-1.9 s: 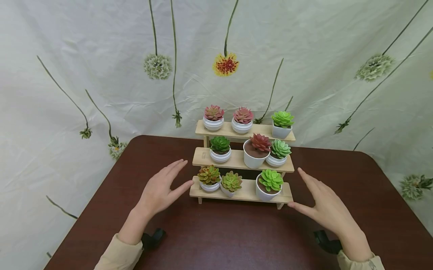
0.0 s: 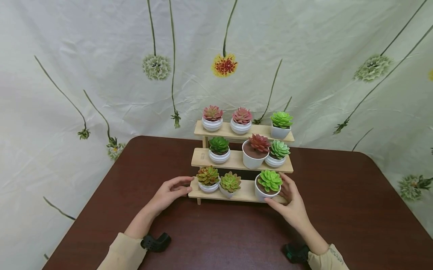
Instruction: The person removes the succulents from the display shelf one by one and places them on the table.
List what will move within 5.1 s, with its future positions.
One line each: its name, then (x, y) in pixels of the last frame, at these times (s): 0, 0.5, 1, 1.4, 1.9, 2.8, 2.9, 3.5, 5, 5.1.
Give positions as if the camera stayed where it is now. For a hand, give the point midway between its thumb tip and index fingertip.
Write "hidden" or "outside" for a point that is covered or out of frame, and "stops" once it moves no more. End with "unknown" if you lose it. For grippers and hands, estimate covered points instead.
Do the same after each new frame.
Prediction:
bright green succulent in round white pot: (268, 185) (268, 186) (260, 193) (248, 201) (232, 207) (216, 212) (214, 212) (211, 212) stops
right hand: (263, 186) (260, 189) (252, 195) (241, 203) (225, 208) (210, 213) (208, 212) (205, 213) (234, 184) (234, 183)

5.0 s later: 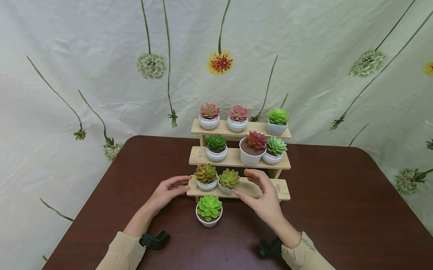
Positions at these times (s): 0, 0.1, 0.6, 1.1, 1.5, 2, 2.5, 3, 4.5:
olive green succulent in square white pot: (229, 181) (229, 181) (228, 181) (232, 182) (236, 186) (239, 195) (241, 206) (240, 212) (234, 214)
right hand: (232, 182) (231, 181) (225, 183) (229, 183) (233, 187) (235, 195) (237, 205) (234, 211) (232, 209)

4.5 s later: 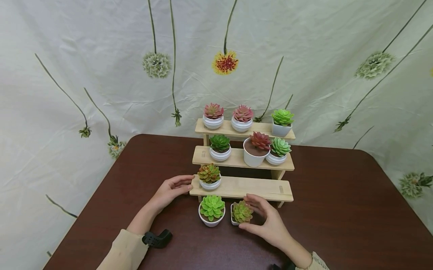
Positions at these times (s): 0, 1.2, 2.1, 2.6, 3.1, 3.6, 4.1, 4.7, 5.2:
orange-green succulent in ribbed white pot: (210, 176) (210, 176) (210, 176) (209, 177) (210, 176) (210, 177) (219, 177) (237, 183) (255, 193)
right hand: (235, 209) (224, 181) (210, 177) (206, 177) (205, 178) (204, 177) (213, 178) (229, 186) (246, 195)

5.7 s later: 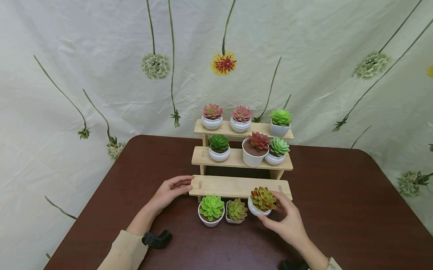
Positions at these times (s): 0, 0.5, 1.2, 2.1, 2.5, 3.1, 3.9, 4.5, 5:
orange-green succulent in ribbed white pot: (261, 202) (263, 207) (262, 211) stops
right hand: (253, 203) (254, 209) (253, 213) (253, 213) (259, 207) (269, 182) (272, 154) (270, 153) (273, 157)

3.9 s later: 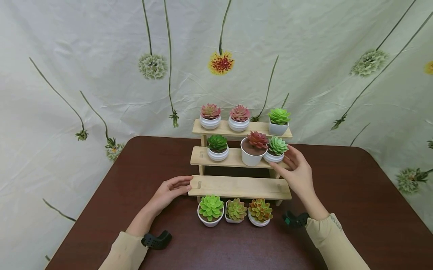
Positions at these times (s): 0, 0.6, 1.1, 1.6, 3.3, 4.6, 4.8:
pale mint succulent in ribbed white pot: (275, 150) (275, 150) (280, 153) (288, 165) (290, 210) (286, 214) (286, 214)
right hand: (271, 154) (268, 152) (272, 156) (281, 169) (282, 212) (277, 216) (278, 213)

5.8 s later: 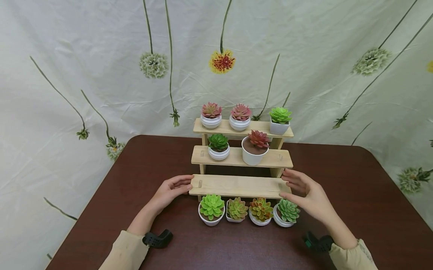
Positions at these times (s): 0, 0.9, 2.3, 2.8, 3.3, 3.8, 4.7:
dark red succulent in large white pot: (254, 148) (254, 148) (255, 150) (264, 157) (279, 166) (295, 172) (310, 183)
right hand: (274, 181) (261, 153) (248, 153) (255, 159) (270, 169) (285, 175) (301, 185)

